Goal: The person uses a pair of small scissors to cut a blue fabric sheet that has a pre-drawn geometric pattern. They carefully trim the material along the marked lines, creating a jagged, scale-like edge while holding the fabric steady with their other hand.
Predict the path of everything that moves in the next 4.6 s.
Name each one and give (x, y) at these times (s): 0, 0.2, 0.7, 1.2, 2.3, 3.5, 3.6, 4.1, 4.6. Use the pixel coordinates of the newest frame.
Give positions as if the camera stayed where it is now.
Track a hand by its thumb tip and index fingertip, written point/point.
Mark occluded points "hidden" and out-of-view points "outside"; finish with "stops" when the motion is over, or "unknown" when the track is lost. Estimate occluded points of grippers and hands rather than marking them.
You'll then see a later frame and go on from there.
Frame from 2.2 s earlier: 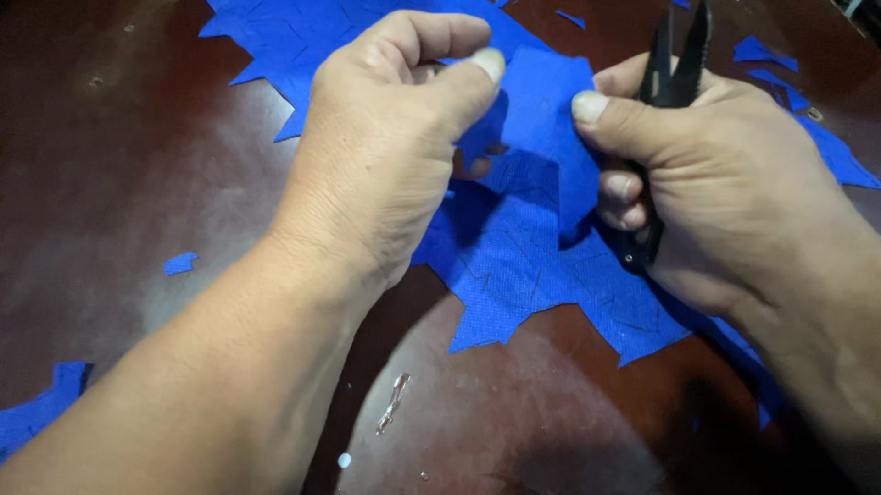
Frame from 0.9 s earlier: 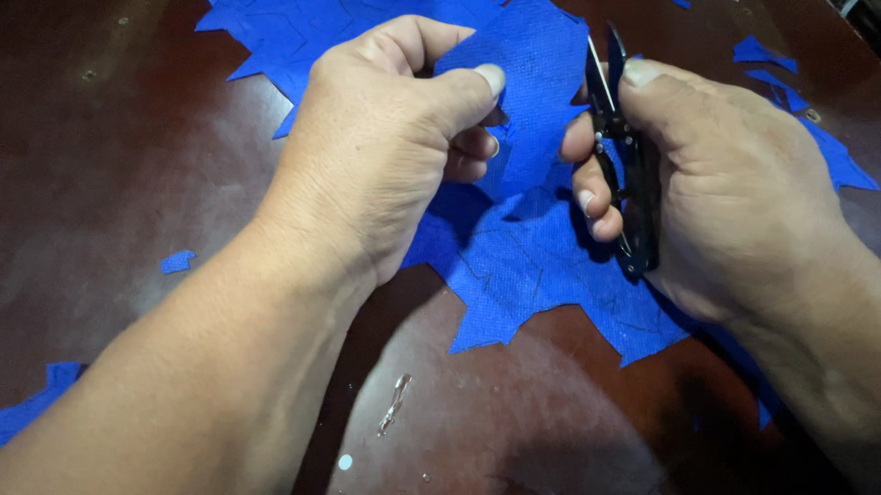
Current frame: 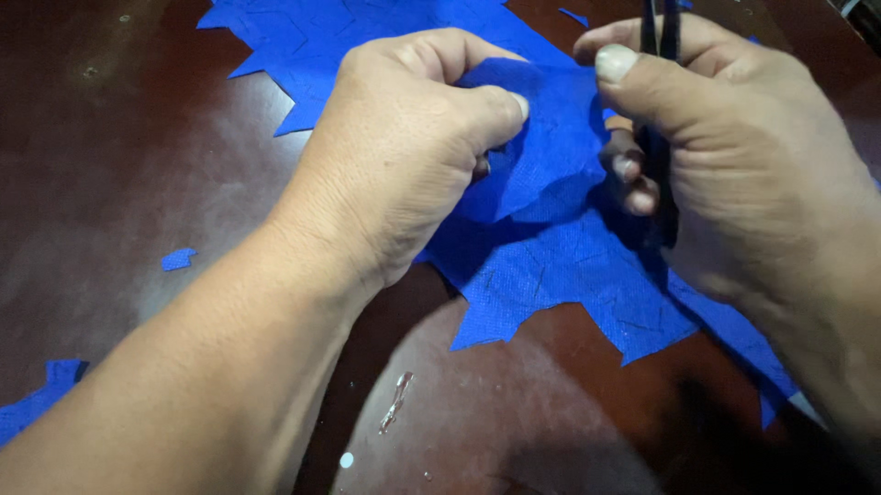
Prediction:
black thread snips: (659, 138) (652, 117) (663, 139) (664, 128) (615, 194) (621, 195) (622, 199) stops
small blue fabric piece: (544, 131) (536, 131) (549, 86) (564, 63) (548, 72) stops
left hand: (507, 127)/(538, 99) (510, 120)/(533, 93) (514, 93)/(515, 78) (546, 75)/(513, 83) (514, 73)/(476, 98) (528, 95)/(495, 95) (529, 95)/(496, 98) (533, 99)/(495, 100) (539, 104)/(497, 107)
right hand: (598, 62)/(589, 48) (569, 110)/(589, 93) (593, 98)/(618, 90) (595, 75)/(618, 63) (586, 113)/(550, 166) (591, 118)/(551, 168) (587, 123)/(554, 170) (587, 124)/(554, 170) (586, 130)/(556, 171)

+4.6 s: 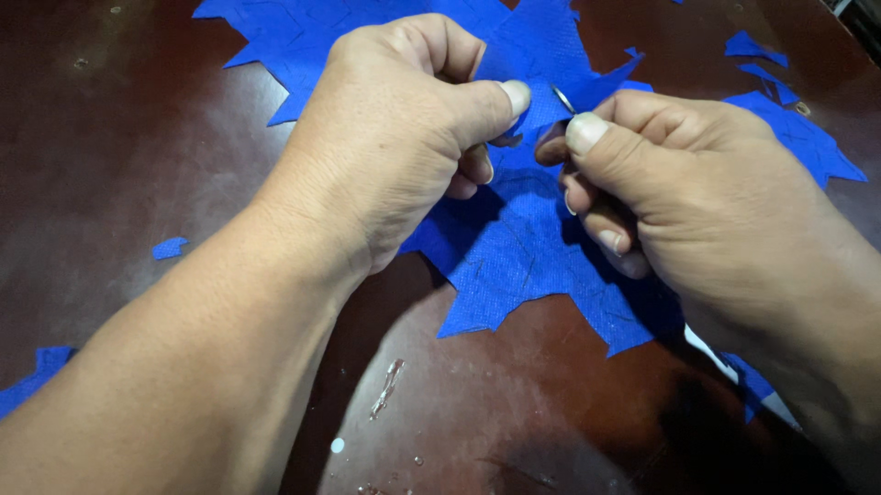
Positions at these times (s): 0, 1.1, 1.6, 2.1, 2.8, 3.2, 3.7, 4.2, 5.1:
black thread snips: (610, 194) (641, 188) (632, 191) (598, 195) (596, 200) (599, 188) (594, 186) (617, 179) (654, 142)
small blue fabric piece: (537, 66) (525, 63) (537, 72) (540, 82) (542, 80) (545, 57) (542, 64) (527, 37) (543, 93)
left hand: (527, 95)/(486, 97) (493, 77)/(493, 76) (503, 87)/(486, 90) (506, 73)/(490, 72) (505, 76)/(497, 76) (498, 72)/(488, 65) (507, 78)/(487, 70) (489, 43)/(465, 76) (522, 100)/(491, 109)
right hand: (575, 121)/(546, 161) (597, 98)/(548, 131) (596, 108)/(574, 208) (561, 130)/(555, 189) (549, 140)/(572, 192) (571, 102)/(530, 158) (559, 96)/(495, 152) (581, 87)/(540, 137) (664, 13)/(570, 81)

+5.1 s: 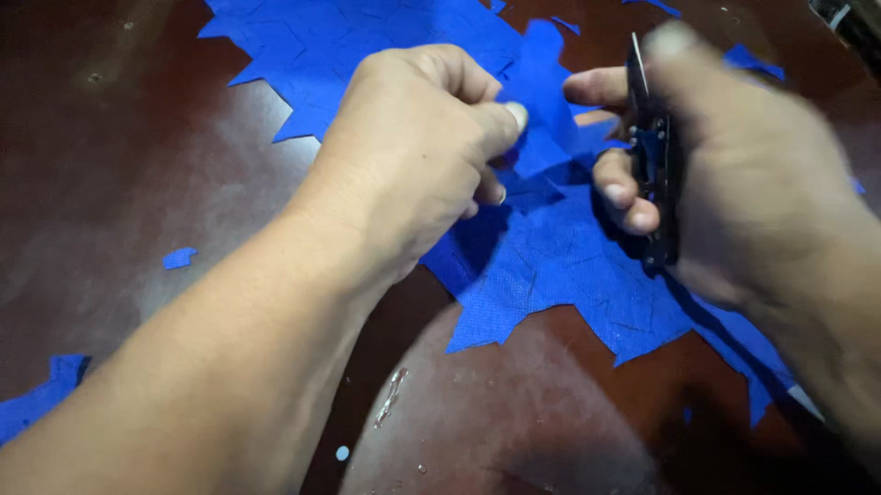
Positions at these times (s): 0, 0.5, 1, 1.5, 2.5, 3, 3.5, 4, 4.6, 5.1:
black thread snips: (652, 154) (620, 201) (605, 189) (587, 190) (588, 200) (586, 200) (589, 193) (590, 193) (602, 188) (600, 195)
small blue fabric piece: (544, 107) (534, 71) (528, 65) (531, 58) (530, 66) (529, 71) (546, 81) (536, 69) (517, 74) (528, 90)
left hand: (524, 114)/(493, 122) (507, 85)/(485, 90) (509, 78)/(488, 83) (508, 63)/(482, 91) (507, 65)/(483, 91) (504, 70)/(482, 89) (523, 72)/(480, 105) (532, 76)/(491, 115) (491, 68)/(483, 90) (502, 69)/(499, 91)
right hand: (661, 31)/(570, 94) (595, 119)/(563, 204) (565, 123)/(556, 181) (541, 118)/(547, 168) (542, 125)/(553, 162) (540, 129)/(547, 181) (547, 117)/(554, 144) (549, 116)/(551, 148) (570, 106)/(555, 180) (560, 122)/(547, 199)

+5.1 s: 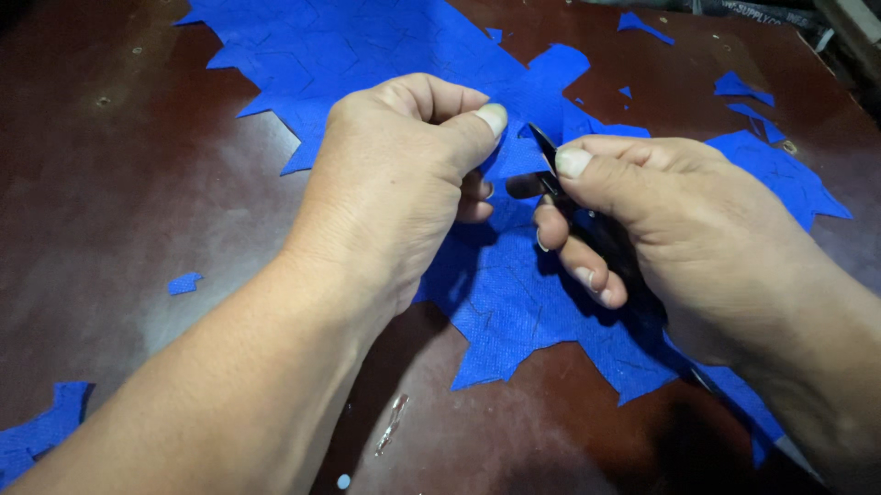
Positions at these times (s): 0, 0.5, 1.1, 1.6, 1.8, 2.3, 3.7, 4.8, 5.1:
black thread snips: (595, 227) (593, 225) (598, 223) (595, 225) (592, 227) (590, 228) (586, 232) (602, 194) (622, 203)
small blue fabric piece: (526, 127) (539, 135) (537, 136) (537, 139) (534, 138) (534, 139) (536, 145) (521, 153) (520, 139)
left hand: (501, 107)/(498, 128) (524, 128)/(510, 133) (513, 137)/(504, 114) (509, 142)/(512, 120) (506, 144)/(509, 121) (503, 148)/(514, 124) (517, 151)/(510, 161) (514, 149)/(501, 94) (522, 138)/(495, 92)
right hand: (556, 157)/(544, 229) (556, 155)/(569, 197) (566, 145)/(573, 190) (559, 153)/(575, 188) (559, 153)/(565, 188) (555, 158)/(562, 188) (552, 162)/(545, 189) (529, 197)/(549, 168) (548, 182)/(567, 178)

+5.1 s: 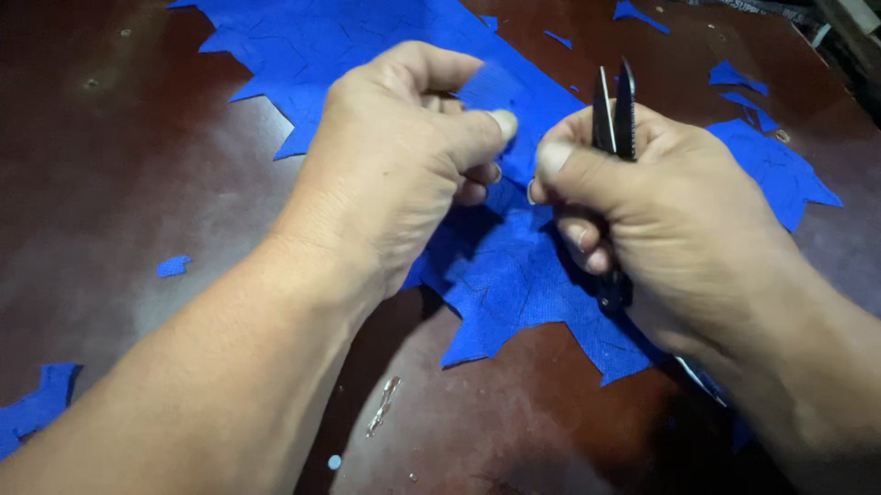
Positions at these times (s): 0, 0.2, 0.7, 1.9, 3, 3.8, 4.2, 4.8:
black thread snips: (614, 186) (623, 189) (607, 196) (616, 193) (593, 202) (584, 209) (597, 200) (589, 204)
small blue fabric piece: (512, 121) (487, 102) (508, 121) (526, 145) (503, 110) (506, 114) (489, 97) (461, 73)
left hand: (514, 119)/(487, 74) (479, 90)/(472, 72) (489, 129)/(471, 74) (517, 117)/(508, 93) (497, 93)/(476, 110) (505, 93)/(475, 122) (472, 61)/(456, 97) (440, 56)/(416, 74)
right hand: (541, 165)/(559, 160) (649, 74)/(548, 126) (611, 104)/(555, 126) (544, 177)/(569, 150) (580, 117)/(528, 129) (552, 124)/(526, 167) (581, 106)/(536, 150) (577, 111)/(521, 155)

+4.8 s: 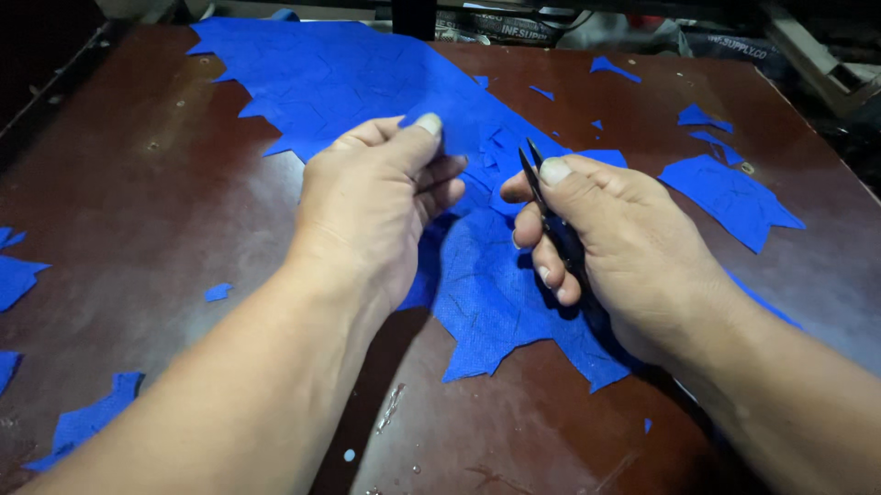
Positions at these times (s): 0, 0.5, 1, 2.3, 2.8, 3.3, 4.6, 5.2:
black thread snips: (562, 234) (558, 233) (558, 232) (559, 233) (568, 227) (568, 230) (547, 227) (655, 184)
small blue fabric piece: (452, 131) (505, 175) (513, 181) (518, 185) (472, 145) (441, 125) (36, 228) hidden
left hand: (434, 118)/(415, 133) (504, 160)/(478, 191) (508, 155)/(485, 190) (512, 158)/(478, 194) (453, 122)/(451, 148) (410, 103)/(424, 120) outside/(55, 228) (185, 259)/(100, 182)
right hand: (545, 159)/(504, 195) (539, 161)/(522, 231) (537, 163)/(532, 217) (537, 160)/(545, 208) (551, 155)/(515, 189) (552, 157)/(517, 190) (530, 173)/(501, 199) (664, 89)/(600, 131)

